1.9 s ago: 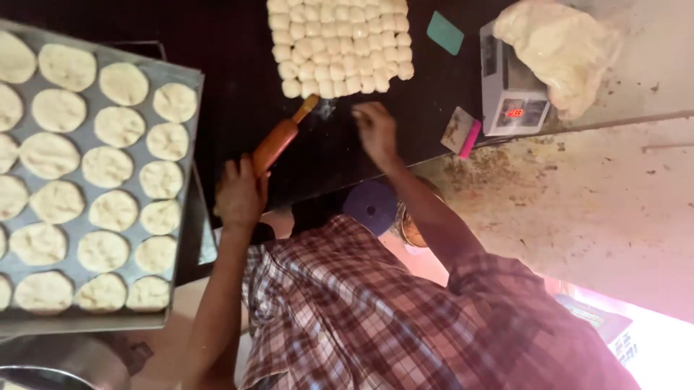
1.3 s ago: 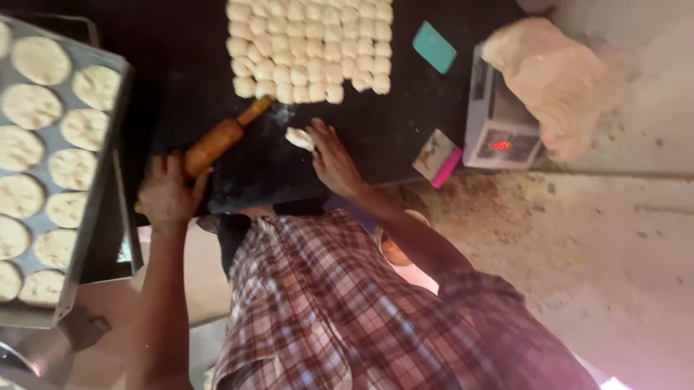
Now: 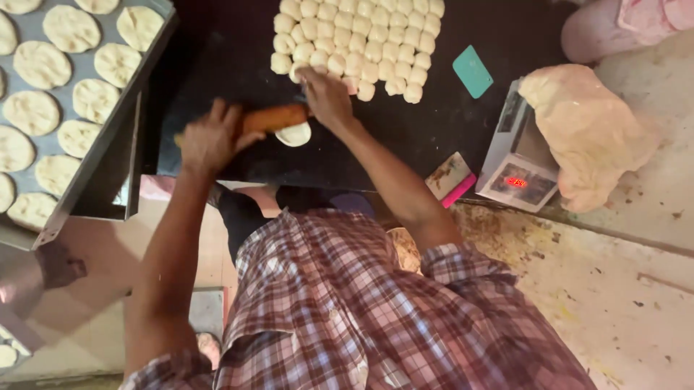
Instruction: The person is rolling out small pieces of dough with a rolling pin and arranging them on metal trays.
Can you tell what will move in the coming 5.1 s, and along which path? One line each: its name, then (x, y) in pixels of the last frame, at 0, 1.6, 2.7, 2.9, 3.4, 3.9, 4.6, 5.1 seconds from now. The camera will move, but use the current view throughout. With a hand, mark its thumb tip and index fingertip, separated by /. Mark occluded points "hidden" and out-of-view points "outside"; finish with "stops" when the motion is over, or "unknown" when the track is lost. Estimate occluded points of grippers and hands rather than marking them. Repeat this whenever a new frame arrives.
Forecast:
wooden rolling pin: (264, 120) (220, 115) (219, 105) (230, 104) (221, 108) (222, 109) (218, 104) (222, 110)
small dough piece: (293, 133) hidden hidden outside stops
small dough piece: hidden hidden hidden hidden (357, 69) (308, 105) (301, 103) (298, 101)
left hand: (262, 138)/(237, 117) (224, 133)/(202, 108) (223, 123)/(203, 99) (227, 125)/(209, 100) (217, 127)/(187, 100) (220, 131)/(190, 106) stops

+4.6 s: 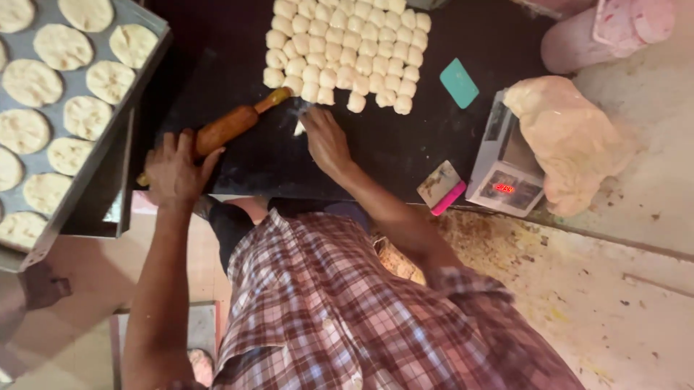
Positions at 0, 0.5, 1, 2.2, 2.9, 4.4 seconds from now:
wooden rolling pin: (220, 132) (225, 137) (221, 132) (268, 143) (222, 118) (310, 97)
small dough piece: (300, 127) (297, 125) (283, 127) (292, 152) (294, 145) outside
left hand: (224, 153)/(194, 135) (225, 152)/(193, 136) (224, 153)/(193, 135) (265, 155)/(243, 133) (222, 142)/(193, 128) (224, 136)/(210, 119)
right hand: (307, 136)/(300, 114) (302, 138)/(293, 126) (305, 141)/(286, 121) (306, 110)/(300, 100) (294, 150)/(293, 141) outside

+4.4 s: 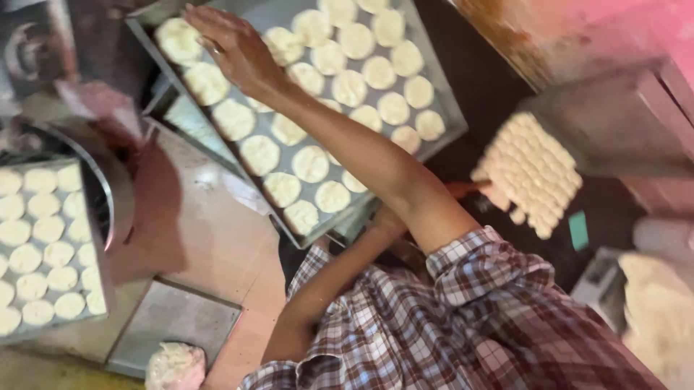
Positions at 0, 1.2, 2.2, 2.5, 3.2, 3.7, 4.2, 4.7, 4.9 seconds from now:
wooden rolling pin: (453, 191) (393, 173) (406, 188) (414, 208) (416, 220) (411, 233) (420, 216) (400, 198) (394, 180)
small dough piece: hidden (471, 199) (474, 221) (488, 225) (488, 225) (454, 220) (434, 206) (436, 210) (430, 206)
left hand: (364, 187)/(361, 170) (383, 194)/(371, 174) (398, 205)/(383, 185) (409, 219)/(395, 195) (406, 232)/(403, 207) (393, 233)/(403, 222) (414, 222)/(406, 194) (387, 208)/(380, 189) (384, 200)/(372, 179)
right hand: (208, 45)/(191, 24) (436, 198)/(437, 179) (412, 230)/(429, 203) (450, 189)/(450, 182) (450, 211)/(448, 203) (443, 201)/(441, 198) (453, 204)/(451, 201) (432, 202)/(461, 181) (428, 208)/(439, 201)

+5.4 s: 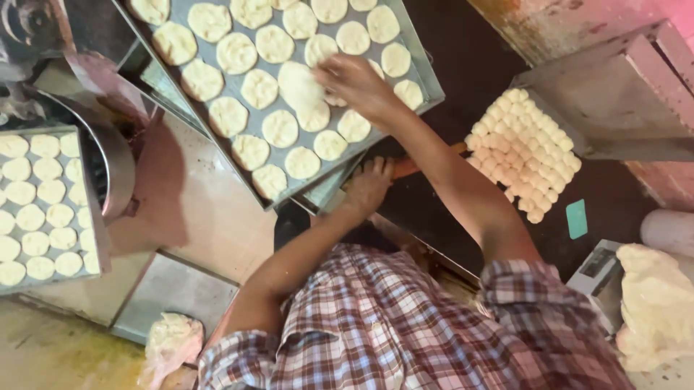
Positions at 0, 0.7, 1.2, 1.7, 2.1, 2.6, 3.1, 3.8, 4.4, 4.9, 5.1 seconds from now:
wooden rolling pin: (406, 167) (425, 156) (438, 155) (394, 175) (401, 195) (384, 163) (379, 159) (381, 164) (411, 200) (388, 163) (385, 162)
small dough piece: (300, 87) outside outside hidden hidden hidden hidden hidden hidden hidden hidden
small dough piece: hidden hidden hidden hidden hidden (471, 167) (438, 205) (432, 205) (427, 205) (428, 197) (426, 209)
left hand: (391, 183)/(388, 158) (393, 181)/(396, 161) (386, 183)/(391, 165) (365, 182)/(376, 165) (377, 193)/(390, 182) (366, 188)/(360, 168) (362, 183)/(352, 159) (366, 185)/(357, 162) (403, 207)/(393, 179) (380, 184)/(367, 165) (376, 180)/(361, 162)
right hand: (317, 74)/(314, 74) outside outside (404, 140)/(407, 125) (400, 210)/(397, 184) (461, 182)/(463, 166) (435, 212)/(455, 192) (423, 203)/(433, 176) (454, 186)/(455, 175) (434, 191)/(444, 181) (419, 199)/(418, 193)

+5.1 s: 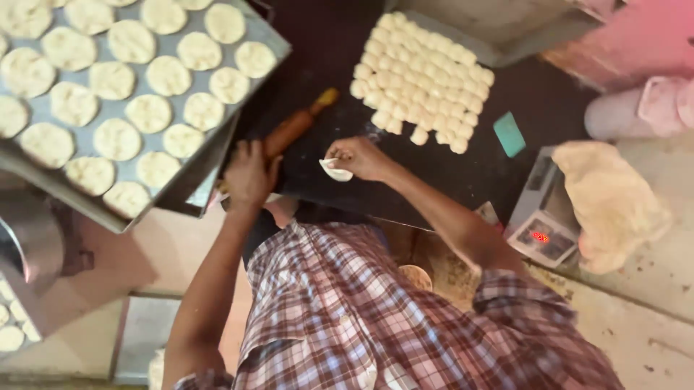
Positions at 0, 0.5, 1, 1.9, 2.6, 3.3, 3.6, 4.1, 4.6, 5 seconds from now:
wooden rolling pin: (282, 136) (314, 124) (287, 128) (301, 137) (303, 136) (337, 164) (306, 137) (317, 136) (315, 137) (305, 143)
small dough piece: (336, 169) outside hidden hidden hidden hidden hidden (36, 3) stops
small dough piece: hidden hidden hidden (359, 131) (349, 141) (358, 145) (360, 156) (263, 106) (226, 100) (43, 5)
left hand: (280, 158)/(256, 146) (287, 165)/(271, 148) (280, 154)/(262, 149) (300, 162)/(277, 147) (302, 164)/(281, 145) (334, 173)/(316, 146) (308, 160)/(285, 149) (314, 163)/(294, 146) (312, 163)/(293, 142) (300, 166)/(282, 146)
right hand: (327, 161)/(326, 155) outside (318, 116)/(320, 109) (369, 137)/(361, 121) (345, 175)/(352, 137) (381, 138)/(383, 126) (361, 154)/(361, 146) (263, 102)/(266, 96) (216, 100)/(222, 91) outside/(61, 2)

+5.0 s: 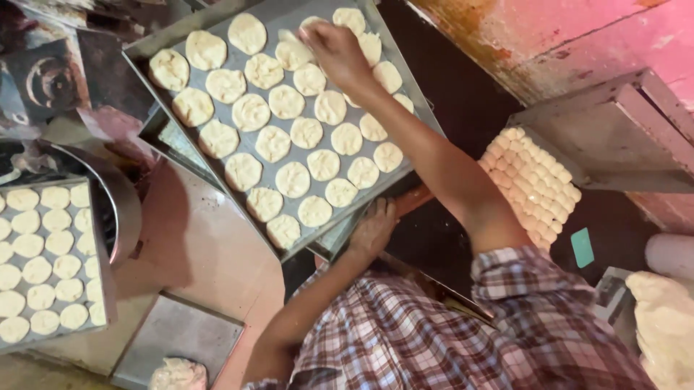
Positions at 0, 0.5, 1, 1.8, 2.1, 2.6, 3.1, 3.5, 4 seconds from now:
wooden rolling pin: (409, 202) (401, 204) (399, 196) (385, 205) (383, 203) (391, 203) (425, 239) (415, 228) (409, 207)
small dough piece: (293, 46) (280, 0) hidden hidden hidden hidden hidden hidden hidden
small dough piece: hidden hidden hidden (445, 220) (434, 242) (439, 236) (445, 244) (445, 244) (411, 199)
left hand: (396, 219)/(388, 197) (395, 220)/(386, 200) (385, 219)/(376, 202) (376, 226)/(363, 205) (375, 225)/(362, 206) (382, 225)/(371, 203) (425, 248)/(418, 221) (401, 246)/(402, 223) (392, 223)/(385, 202)
right hand: (302, 37)/(302, 46) (277, 9)/outside (460, 206)/(471, 199) (446, 229)/(442, 216) (439, 247)/(450, 229) (423, 263)/(447, 227) (461, 226)/(457, 218) (472, 237)/(480, 224) (414, 186)/(414, 186)

